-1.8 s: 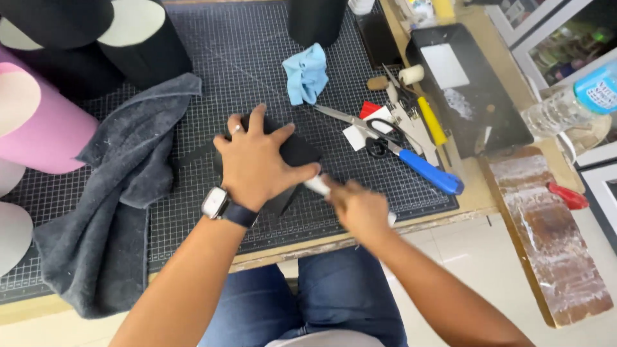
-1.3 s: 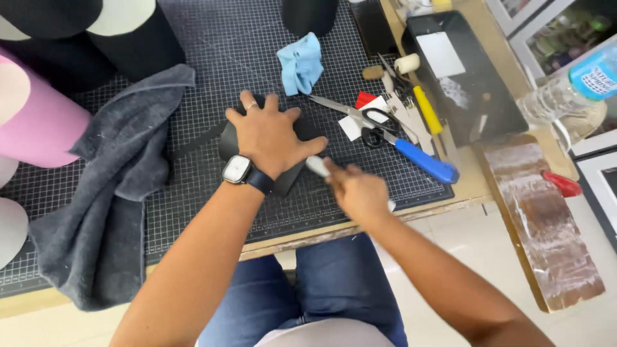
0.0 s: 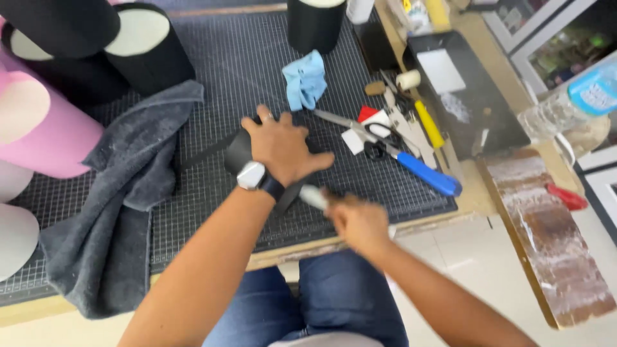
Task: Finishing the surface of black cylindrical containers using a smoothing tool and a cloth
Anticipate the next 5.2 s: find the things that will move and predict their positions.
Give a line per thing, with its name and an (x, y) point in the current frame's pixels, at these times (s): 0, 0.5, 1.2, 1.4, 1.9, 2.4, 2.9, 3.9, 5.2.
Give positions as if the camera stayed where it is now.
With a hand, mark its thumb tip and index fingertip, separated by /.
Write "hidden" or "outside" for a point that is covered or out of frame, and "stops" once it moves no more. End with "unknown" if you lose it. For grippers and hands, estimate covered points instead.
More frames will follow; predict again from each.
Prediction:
black cylindrical container: (268, 166) (280, 163) (282, 162) (278, 158) (300, 189) (287, 163) (286, 160) (277, 165) (283, 166)
white flat smoothing tool: (341, 209) (355, 188) (358, 191) (385, 168) (358, 170) (363, 172) stops
left hand: (337, 159)/(300, 140) (331, 167)/(306, 131) (328, 164)/(308, 132) (295, 136)/(288, 113) (277, 116)/(295, 131) (249, 177)/(243, 149) (349, 218)/(356, 226) (316, 203)/(309, 197) (332, 252)/(327, 229)
right hand: (326, 215)/(336, 220) (335, 189)/(336, 183) (345, 194)/(342, 186) (384, 174)/(382, 151) (361, 169)/(358, 153) (310, 232)/(348, 172) (331, 160)/(288, 138) (308, 197)/(291, 152) (338, 250)/(329, 244)

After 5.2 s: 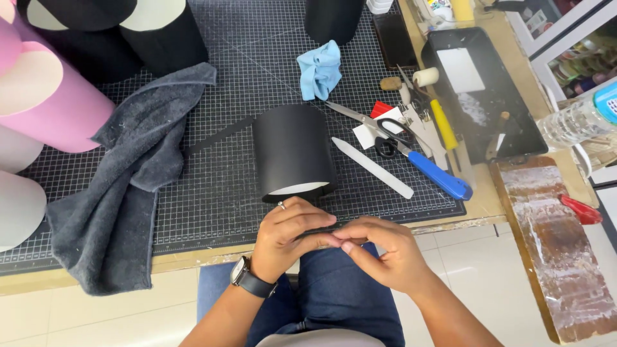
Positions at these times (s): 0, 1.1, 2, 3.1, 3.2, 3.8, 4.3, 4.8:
wooden-handled glue brush: (497, 136) (497, 136) (497, 136) (497, 136) (497, 136) (497, 136) (497, 136) (505, 124)
left hand: (339, 244)/(335, 221) (356, 227)/(361, 211) (361, 232)/(361, 216) (359, 223)/(360, 204) (358, 225)/(361, 208) (323, 203)/(313, 188) (318, 199)/(310, 192) (308, 196)/(301, 189)
right hand: (345, 243)/(336, 236) (364, 227)/(354, 225) (369, 218)/(361, 209) (371, 221)/(370, 223) (373, 216)/(370, 220) (374, 273)/(376, 256) (511, 164)/(513, 149) (495, 133)/(491, 128)

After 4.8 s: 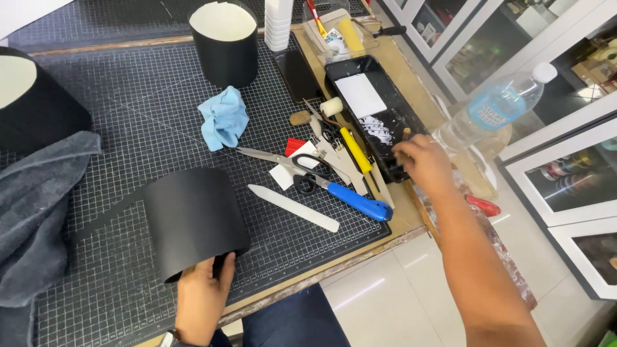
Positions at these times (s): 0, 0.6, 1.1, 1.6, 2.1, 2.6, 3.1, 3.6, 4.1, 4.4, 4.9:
black cylindrical container: (196, 222) (191, 208) (193, 205) (189, 206) (191, 206) (189, 206) (190, 207) (183, 210) stops
wooden-handled glue brush: (405, 145) (392, 119) (401, 147) (262, 267) (255, 266) (252, 268) (250, 269) (255, 266) (254, 266) (246, 277) (259, 270)
left hand: (229, 258)/(222, 252) (226, 240)/(221, 238) (223, 239)/(224, 240) (219, 243)/(225, 241) (218, 243)/(225, 240) (214, 242)/(222, 240) (211, 241)/(215, 263) (195, 242)/(223, 241) stops
right hand: (399, 154)/(395, 150) (386, 119)/(385, 119) (413, 137)/(412, 140) (268, 275)/(262, 263) (257, 273)/(251, 263) (255, 275)/(248, 269) (254, 277)/(245, 269) (261, 275)/(253, 265) (258, 272)/(250, 264) (254, 289)/(245, 281) (266, 278)/(259, 270)

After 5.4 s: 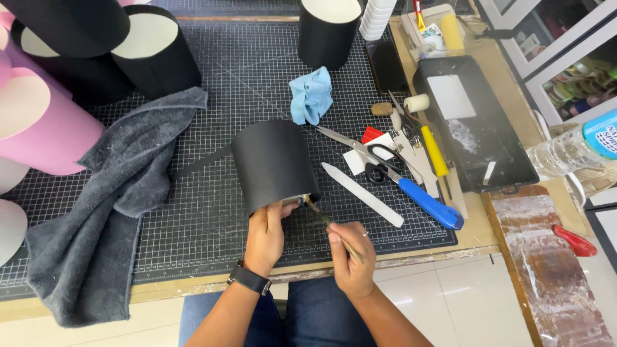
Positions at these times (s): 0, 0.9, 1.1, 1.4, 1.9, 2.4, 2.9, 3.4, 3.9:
black cylindrical container: (274, 166) (278, 164) (279, 164) (280, 162) (279, 162) (281, 161) (282, 160) (281, 162) (253, 166)
wooden-handled glue brush: (334, 229) (506, 174) (485, 180) (478, 179) (467, 172) stops
left hand: (276, 199)/(296, 203) (294, 210)/(289, 205) (296, 209)/(290, 199) (295, 203)/(291, 196) (298, 205)/(294, 199) (298, 203)/(301, 192) (302, 203)/(310, 192) (306, 204)/(308, 192) (152, 226)/(143, 209)
right hand: (332, 237)/(329, 225) (496, 171)/(502, 170) (465, 176)/(477, 168) (464, 196)/(492, 163) (315, 196)/(313, 167) (320, 195)/(319, 170) (322, 194)/(322, 171) (322, 194)/(322, 172) (278, 187)/(267, 141)

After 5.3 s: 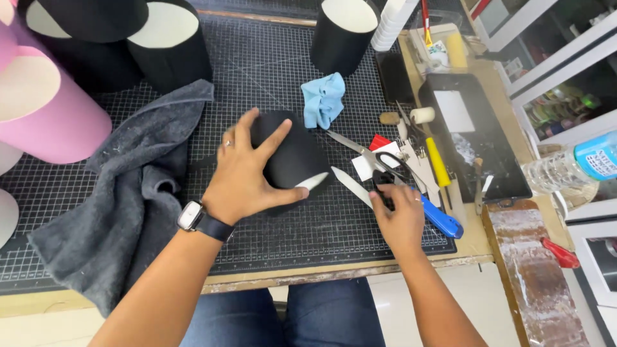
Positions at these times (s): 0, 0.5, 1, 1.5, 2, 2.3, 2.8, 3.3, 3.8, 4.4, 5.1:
black cylindrical container: (281, 154) (276, 156) (277, 157) (275, 158) (280, 158) (280, 160) (282, 157) (283, 158) (285, 155) (285, 159) (266, 154)
white flat smoothing tool: (364, 195) (357, 202) (311, 221) (313, 215) (313, 221) (320, 214) (321, 226) (317, 226) (326, 214) (323, 225) (368, 200)
left hand: (303, 197)/(289, 122) (317, 179)/(291, 120) (319, 178)/(294, 123) (317, 180)/(291, 123) (325, 179)/(299, 125) (333, 174)/(302, 125) (337, 169)/(305, 123) (338, 169)/(306, 123) (339, 169)/(308, 123) (338, 168)/(308, 122) (305, 173)/(275, 119)
right hand: (372, 196)/(380, 190) (375, 216)/(370, 194) (323, 229)/(314, 211) (328, 224)/(318, 207) (323, 231)/(313, 217) (330, 224)/(322, 209) (325, 231)/(317, 215) (323, 236)/(317, 224) (330, 229)/(326, 223) (327, 231)/(319, 217) (359, 159)/(361, 141)

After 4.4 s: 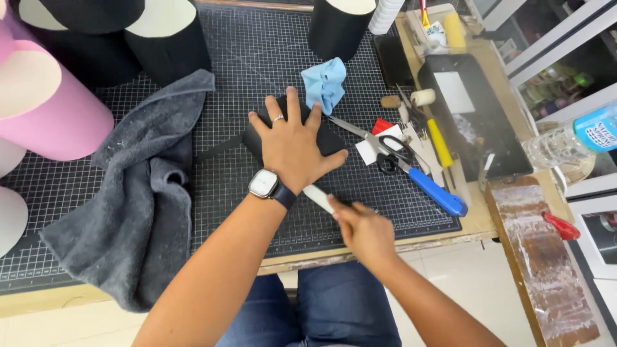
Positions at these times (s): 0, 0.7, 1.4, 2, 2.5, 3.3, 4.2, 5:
black cylindrical container: (293, 147) (276, 142) (277, 139) (278, 144) (274, 146) (275, 147) (275, 146) (279, 143)
white flat smoothing tool: (336, 209) (380, 182) (380, 182) (380, 182) (380, 182) (329, 202) (306, 222) (311, 217)
light blue cloth: (323, 85) (323, 85) (307, 173) (331, 161) (362, 86) (342, 82) stops
left hand: (347, 153)/(315, 108) (315, 158)/(282, 106) (330, 152)/(294, 105) (333, 155)/(297, 108) (321, 156)/(291, 107) (320, 161)/(288, 108) (317, 164)/(287, 107) (330, 158)/(296, 108)
right hand: (337, 217)/(329, 203) (366, 144)/(367, 126) (298, 190)/(295, 178) (307, 172)/(307, 169) (362, 136)/(387, 95) (318, 205)/(317, 200) (303, 224)/(290, 208) (305, 216)/(290, 201)

